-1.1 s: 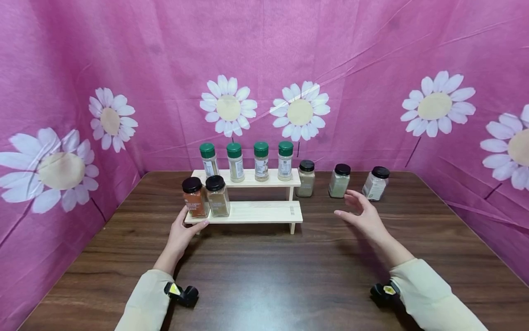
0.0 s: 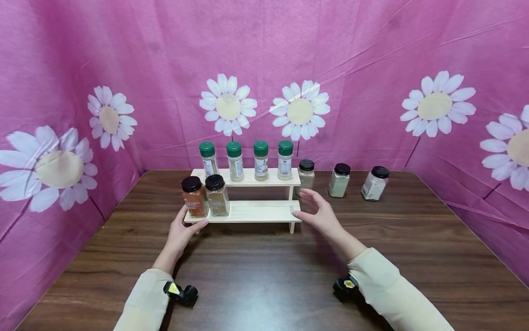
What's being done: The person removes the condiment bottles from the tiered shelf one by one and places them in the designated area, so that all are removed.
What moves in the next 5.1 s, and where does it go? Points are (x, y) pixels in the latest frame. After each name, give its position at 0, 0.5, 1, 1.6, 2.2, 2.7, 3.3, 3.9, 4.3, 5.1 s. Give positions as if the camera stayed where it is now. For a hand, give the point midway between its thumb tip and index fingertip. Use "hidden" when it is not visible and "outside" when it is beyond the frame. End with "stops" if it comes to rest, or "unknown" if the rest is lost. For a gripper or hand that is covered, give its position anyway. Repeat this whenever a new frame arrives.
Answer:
black-lidded jar of brown spice: (217, 196) (217, 196) (217, 196) (217, 196) (217, 195) (216, 195) (217, 196) (227, 204) (248, 205) (295, 197)
right hand: (304, 203) (278, 203) (255, 201) (231, 200) (218, 196) (217, 195) (217, 196) (226, 205) (247, 205) (297, 197)

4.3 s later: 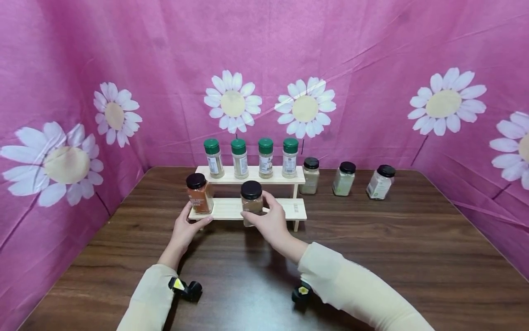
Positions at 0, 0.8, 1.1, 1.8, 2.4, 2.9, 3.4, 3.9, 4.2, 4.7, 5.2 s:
black-lidded jar of brown spice: (252, 203) (300, 195) (315, 193) (323, 190) (317, 192) (315, 194) stops
right hand: (252, 203) (301, 196) (317, 194) (324, 193) (319, 193) (318, 195) (316, 195) (318, 195) (319, 193) (323, 190) (327, 188)

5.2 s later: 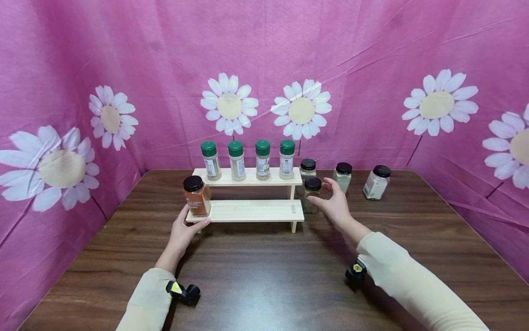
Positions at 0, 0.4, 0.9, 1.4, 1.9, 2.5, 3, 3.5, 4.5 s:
right hand: (324, 189) (326, 189) (320, 194) (302, 200) (277, 203) (249, 204) (226, 205) (211, 201) (196, 194)

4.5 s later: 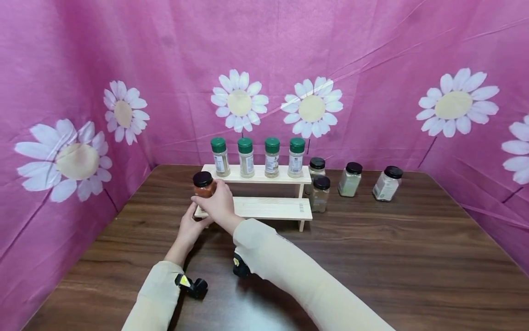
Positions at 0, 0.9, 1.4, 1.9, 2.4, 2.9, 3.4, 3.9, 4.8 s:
black-lidded jar of red spice: (206, 191) (206, 191) (211, 191) (218, 189) (240, 192) (262, 198) (287, 202) (314, 209) (344, 208)
right hand: (205, 190) (205, 190) (207, 191) (216, 187) (236, 190) (260, 195) (288, 200) (316, 207) (348, 207)

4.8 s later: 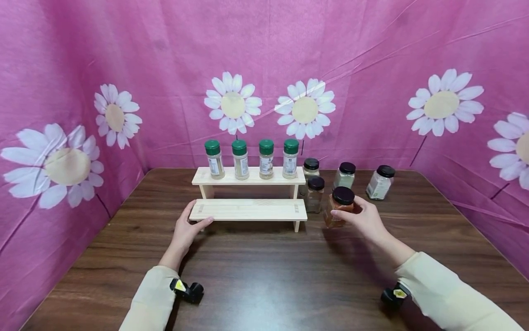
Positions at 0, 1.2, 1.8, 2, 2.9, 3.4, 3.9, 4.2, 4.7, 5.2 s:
black-lidded jar of red spice: (338, 208) (352, 199) stops
right hand: (342, 206) (358, 197) (355, 195) (355, 195) (361, 185) (366, 175) (362, 162) (353, 155) (330, 152) (310, 151)

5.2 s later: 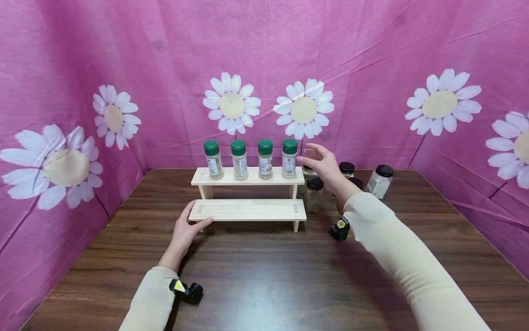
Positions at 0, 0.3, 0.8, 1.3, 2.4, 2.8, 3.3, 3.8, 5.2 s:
green-capped spice bottle: (289, 159) (289, 159) (289, 159) (291, 159) (330, 152) (357, 152) (382, 160) (391, 174) (392, 200)
right hand: (308, 151) (300, 152) (292, 153) (292, 152) (334, 145) (364, 145) (388, 153) (400, 169) (401, 196)

